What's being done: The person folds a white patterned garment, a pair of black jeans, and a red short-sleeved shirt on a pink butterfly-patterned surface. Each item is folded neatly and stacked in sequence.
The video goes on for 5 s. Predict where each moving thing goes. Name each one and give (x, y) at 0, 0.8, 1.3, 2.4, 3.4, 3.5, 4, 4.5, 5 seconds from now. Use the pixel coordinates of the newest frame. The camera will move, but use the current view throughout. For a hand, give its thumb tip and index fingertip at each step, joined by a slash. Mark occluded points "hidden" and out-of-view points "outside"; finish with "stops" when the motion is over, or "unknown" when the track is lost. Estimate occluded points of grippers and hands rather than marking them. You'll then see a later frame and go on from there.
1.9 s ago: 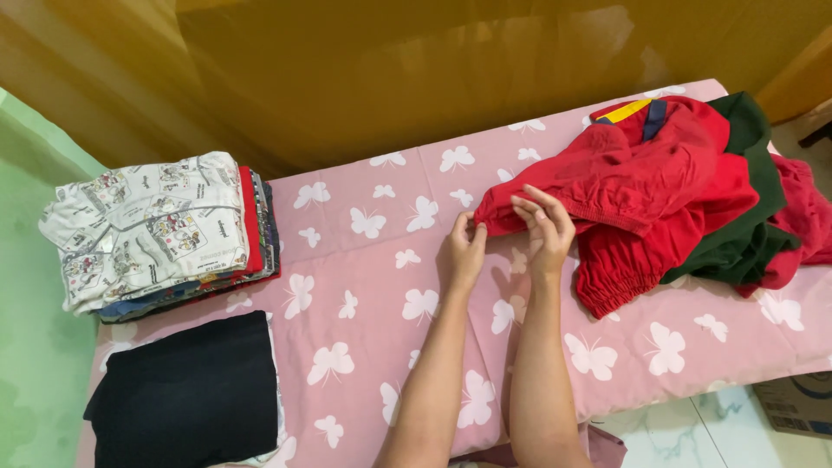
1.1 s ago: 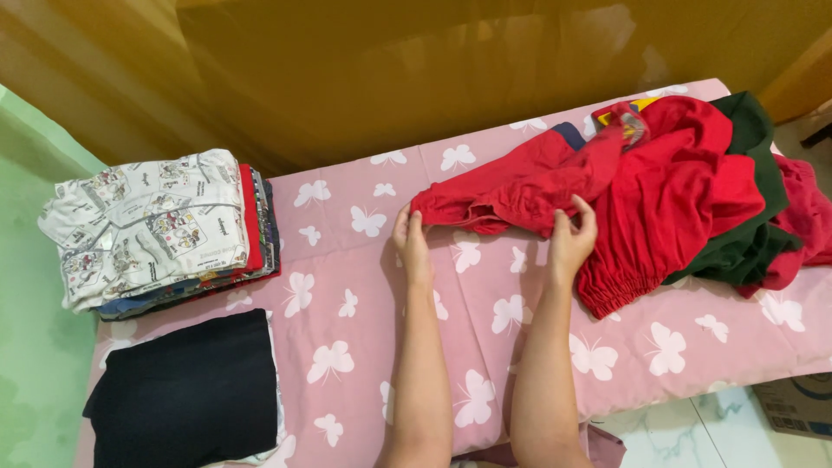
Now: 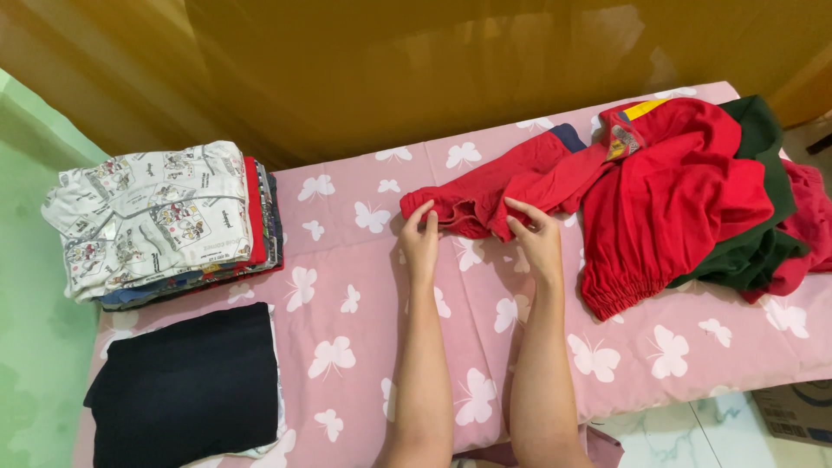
red shorts with navy trim: (510, 186) (453, 204) (414, 219) (407, 237) (424, 238) (424, 239) (419, 243) (417, 237) (419, 236)
left hand: (434, 211)/(432, 198) (369, 215)/(347, 188) (324, 221)/(309, 198) (282, 211)/(277, 194) (414, 185)/(406, 170) (413, 188)/(404, 174) (415, 199)/(407, 195) (413, 189)/(403, 175) (412, 198)/(405, 189)
right hand: (509, 220)/(510, 197) (423, 249)/(413, 234) (371, 277)/(352, 267) (368, 254)/(351, 243) (478, 168)/(493, 155) (476, 167)/(491, 154) (476, 184)/(460, 158) (499, 180)/(481, 142) (496, 182)/(480, 140)

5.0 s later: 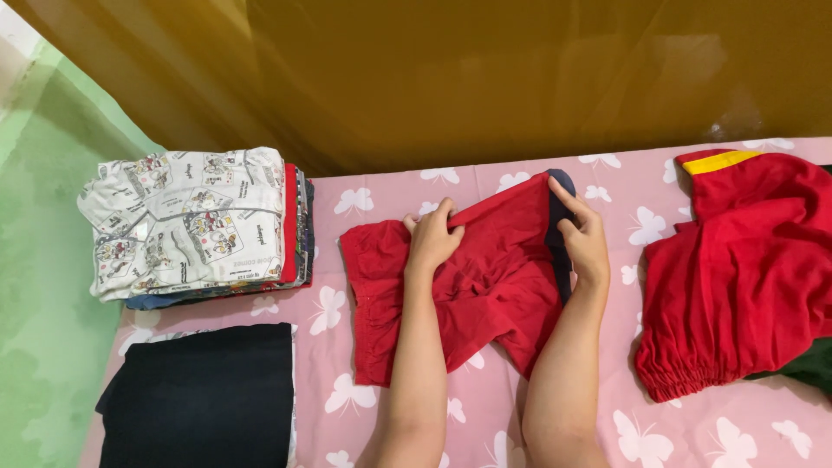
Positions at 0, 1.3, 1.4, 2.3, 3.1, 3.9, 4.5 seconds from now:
left hand: (462, 229)/(456, 220) (434, 214)/(425, 211) (440, 214)/(431, 209) (449, 208)/(435, 186) (441, 233)/(441, 232) (476, 337)/(475, 316) (487, 339)/(469, 308)
right hand: (560, 229)/(550, 182) (559, 214)/(562, 182) (556, 213)/(561, 186) (549, 223)/(553, 183) (572, 208)/(572, 200) (544, 325)/(554, 318) (588, 272)/(578, 262)

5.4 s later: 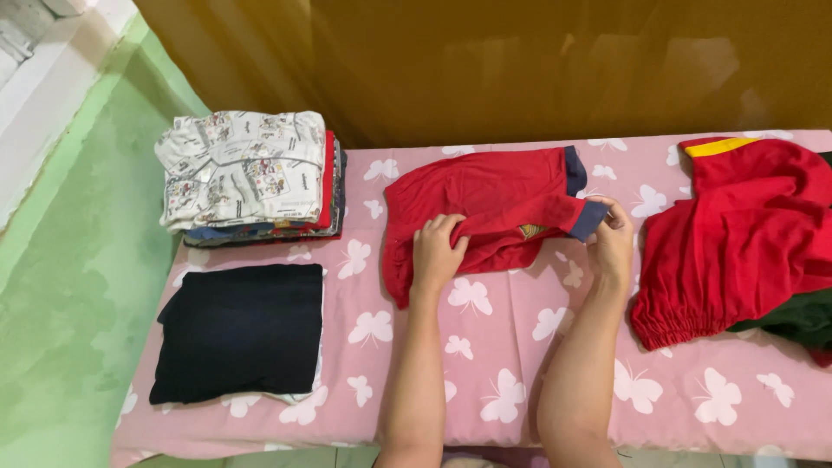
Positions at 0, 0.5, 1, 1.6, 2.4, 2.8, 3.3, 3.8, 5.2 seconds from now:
red shorts with navy trim: (484, 214) (496, 213) (494, 204) (484, 201) (486, 202) (494, 207) (513, 224) stops
left hand: (466, 239)/(466, 220) (503, 209)/(497, 207) (496, 169)/(499, 166) (554, 249)/(546, 220) (532, 216)/(530, 211) (539, 219)/(538, 216) (554, 243)/(554, 235) (490, 226)/(485, 212) (411, 196)/(406, 202)
right hand: (583, 210)/(592, 195) (589, 192)/(589, 214) (585, 175)/(586, 170) (573, 209)/(574, 201) (551, 224)/(558, 214) (583, 240)/(592, 222) (613, 262)/(622, 258) (525, 213)/(518, 197) (505, 199)/(495, 202)

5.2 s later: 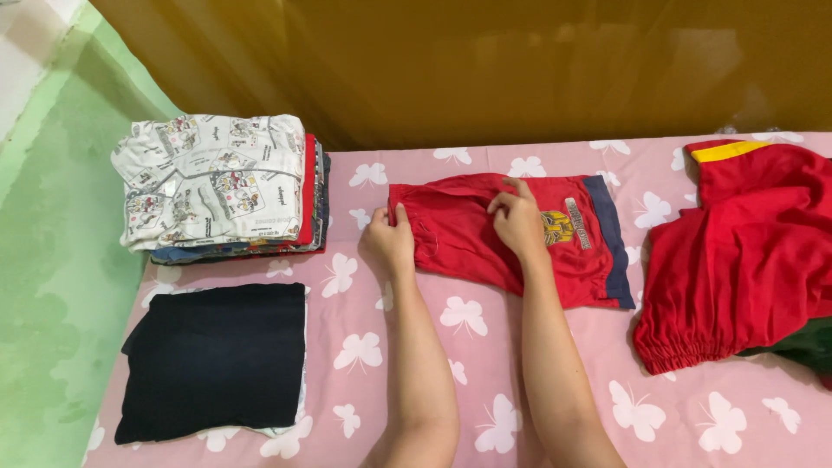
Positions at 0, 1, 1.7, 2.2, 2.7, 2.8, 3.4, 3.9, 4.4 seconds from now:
red shorts with navy trim: (507, 238) (508, 236) (508, 236) (508, 238) (484, 231) (480, 231) (454, 231) (450, 236) (447, 238)
left hand: (400, 206)/(395, 213) (402, 202)/(397, 210) (523, 206)/(520, 196) (571, 222)/(562, 216) (515, 209)/(500, 192) (492, 207)/(485, 195) (418, 202)/(410, 186) (437, 207)/(432, 191) (432, 213)/(432, 191)
right hand: (502, 210)/(492, 213) (516, 203)/(506, 177) (609, 210)/(627, 202) (586, 232)/(600, 208) (524, 216)/(501, 197) (516, 209)/(491, 198) (451, 239)/(448, 202) (446, 214)/(452, 190) (449, 214)/(455, 193)

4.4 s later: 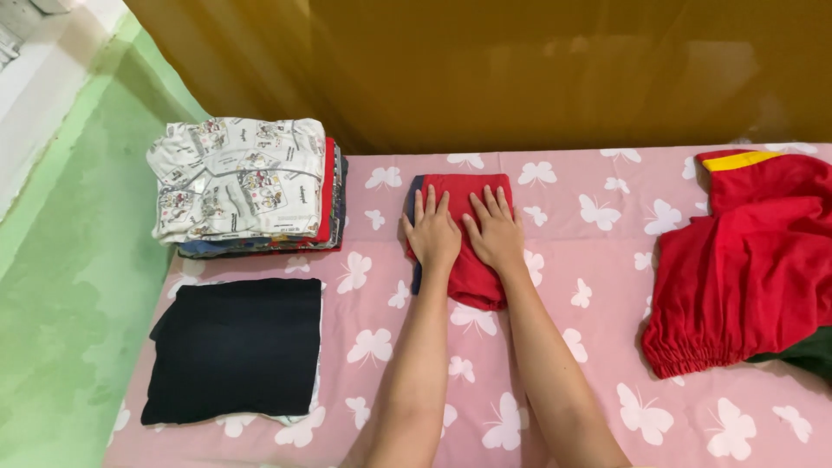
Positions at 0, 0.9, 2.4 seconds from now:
red shorts with navy trim: (462, 239) (468, 248) (264, 314)
left hand: (447, 214)/(447, 193) (439, 227)/(414, 212) (249, 354)/(204, 341)
right hand: (464, 215)/(470, 195) (499, 230)/(499, 211) (315, 289)/(282, 260)

